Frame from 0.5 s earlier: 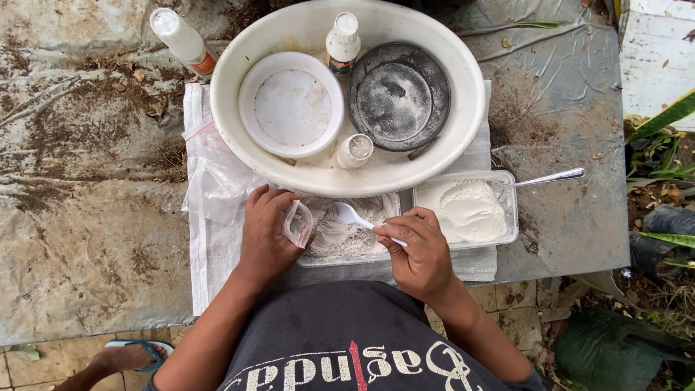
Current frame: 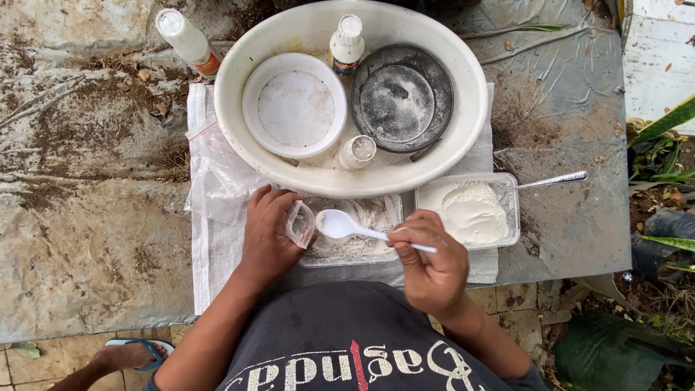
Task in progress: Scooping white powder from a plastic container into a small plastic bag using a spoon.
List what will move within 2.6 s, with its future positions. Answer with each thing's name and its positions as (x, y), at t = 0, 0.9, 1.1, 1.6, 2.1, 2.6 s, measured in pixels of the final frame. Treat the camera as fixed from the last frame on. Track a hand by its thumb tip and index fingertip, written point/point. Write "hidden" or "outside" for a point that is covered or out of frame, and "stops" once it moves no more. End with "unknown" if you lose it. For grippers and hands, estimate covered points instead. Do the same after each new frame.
white plastic spoon: (368, 232) (370, 231) (370, 229) (380, 231) (340, 244) (371, 225)
right hand: (397, 242)/(386, 239) (382, 245)/(377, 239) (379, 241)/(375, 236) (408, 239)/(398, 236) (355, 271)/(349, 261) (384, 240)/(380, 234)

